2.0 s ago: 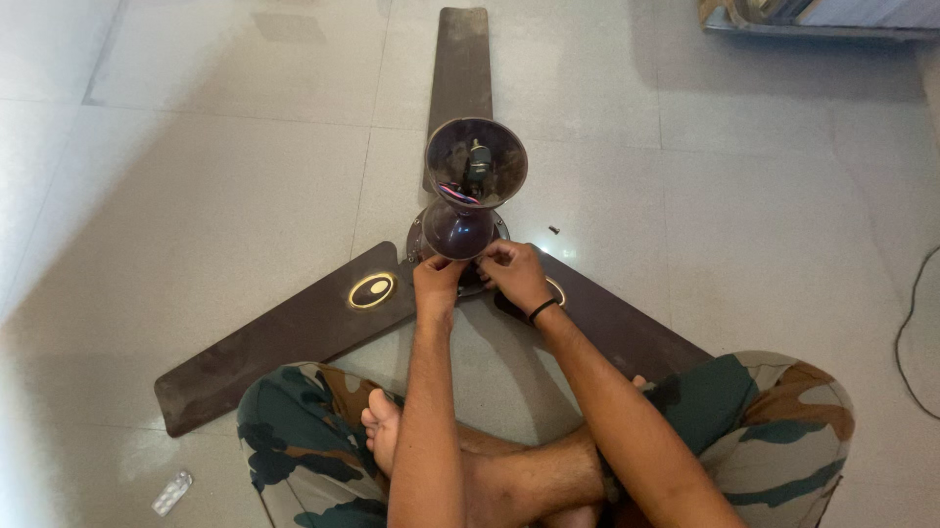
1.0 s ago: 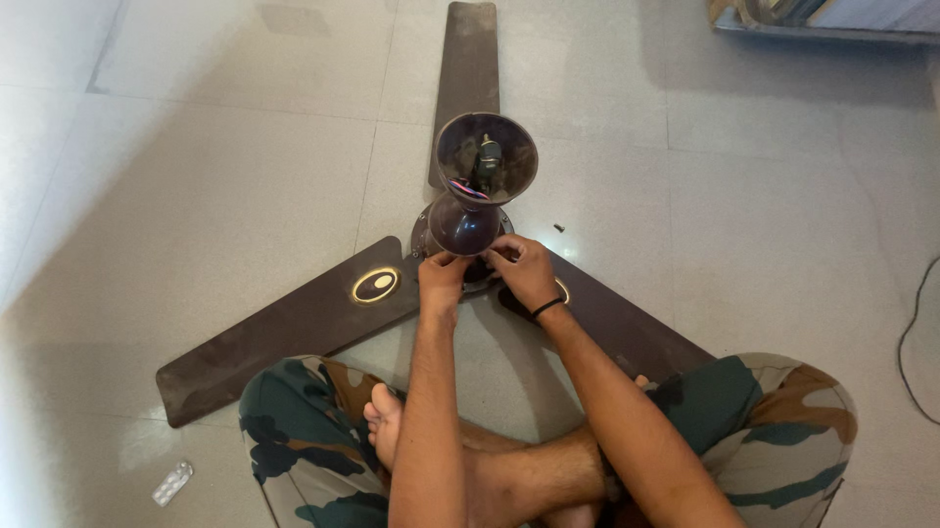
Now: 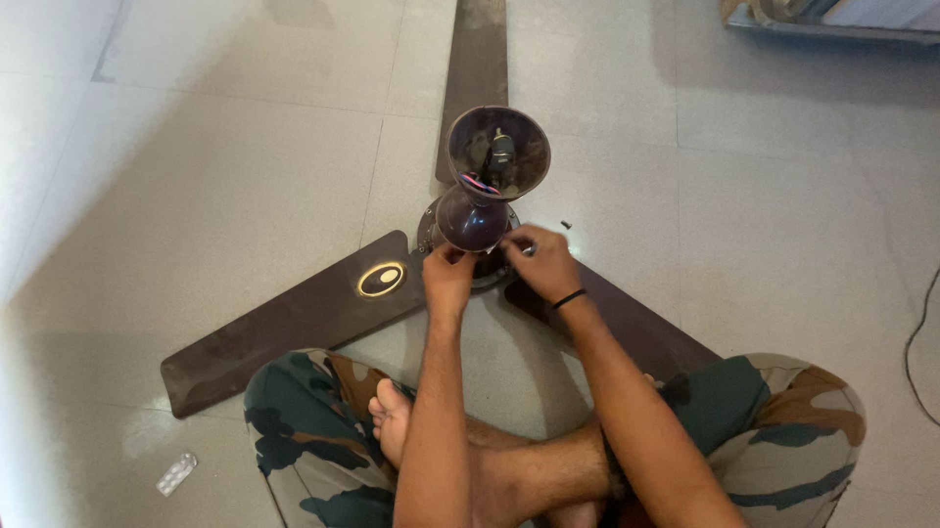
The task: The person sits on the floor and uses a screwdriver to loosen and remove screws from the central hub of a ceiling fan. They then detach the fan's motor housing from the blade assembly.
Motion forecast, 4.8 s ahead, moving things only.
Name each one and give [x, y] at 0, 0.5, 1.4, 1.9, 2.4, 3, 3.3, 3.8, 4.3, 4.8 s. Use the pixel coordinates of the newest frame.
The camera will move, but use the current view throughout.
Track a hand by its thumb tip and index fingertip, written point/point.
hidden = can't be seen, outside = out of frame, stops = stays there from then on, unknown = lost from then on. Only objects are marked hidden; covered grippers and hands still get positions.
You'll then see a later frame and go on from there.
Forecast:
small metal screwdriver: [526, 249] [519, 220] [519, 223] [519, 219] [516, 218] hidden hidden hidden hidden hidden
left hand: [473, 248]/[469, 251] [426, 226]/[424, 204] [443, 220]/[439, 206] [449, 223]/[437, 209] [443, 219]/[435, 206] [444, 220]/[435, 209] [447, 221]/[436, 207] [449, 223]/[436, 209] [472, 227]/[444, 200] [477, 228]/[441, 205]
right hand: [505, 245]/[504, 237] [512, 222]/[506, 209] [510, 226]/[507, 210] [510, 227]/[506, 209] [509, 226]/[506, 209] [509, 222]/[503, 209] [505, 225]/[498, 212] [492, 230]/[504, 197] [481, 237]/[495, 198] [488, 237]/[500, 205]

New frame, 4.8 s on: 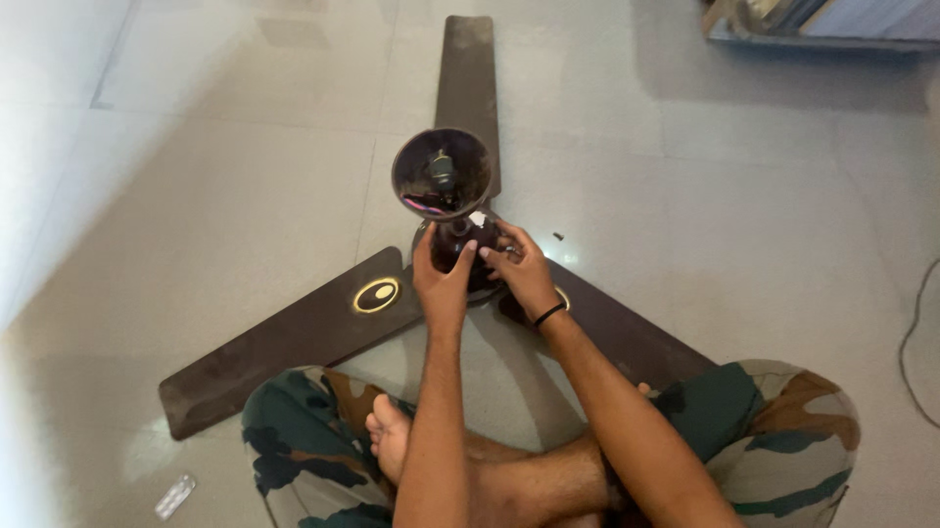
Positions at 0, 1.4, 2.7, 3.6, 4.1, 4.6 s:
left hand: [471, 243]/[435, 222] [452, 238]/[437, 220] [489, 246]/[443, 218] stops
right hand: [483, 251]/[494, 220] [483, 258]/[497, 221] [479, 270]/[499, 219] stops

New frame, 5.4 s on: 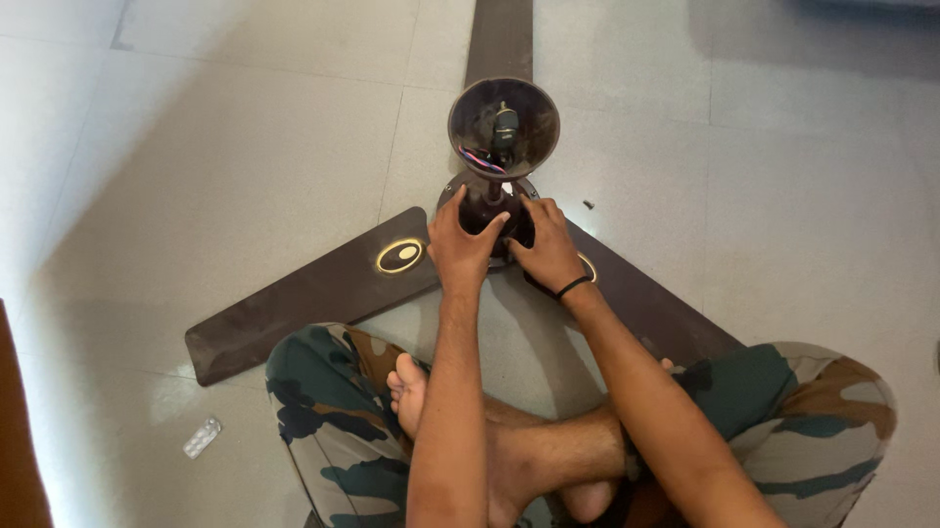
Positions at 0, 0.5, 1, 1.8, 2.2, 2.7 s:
dark brown lower canopy cover: [489, 214] [483, 210] [483, 211] [461, 211] stops
small black screw: [587, 204] [584, 202] [581, 197] [475, 260] stops
small metal screwdriver: hidden [600, 204] hidden hidden [501, 261] [504, 261]
left hand: [509, 217]/[462, 188] [508, 218]/[460, 187] [482, 208]/[439, 190] [422, 265]/[417, 251] [419, 262]/[416, 250] [417, 259]/[414, 247]
right hand: [510, 241]/[524, 198] [589, 207]/[598, 197] [586, 197]/[591, 192] [489, 259]/[484, 246] [484, 262]/[479, 250] [481, 262]/[482, 247]

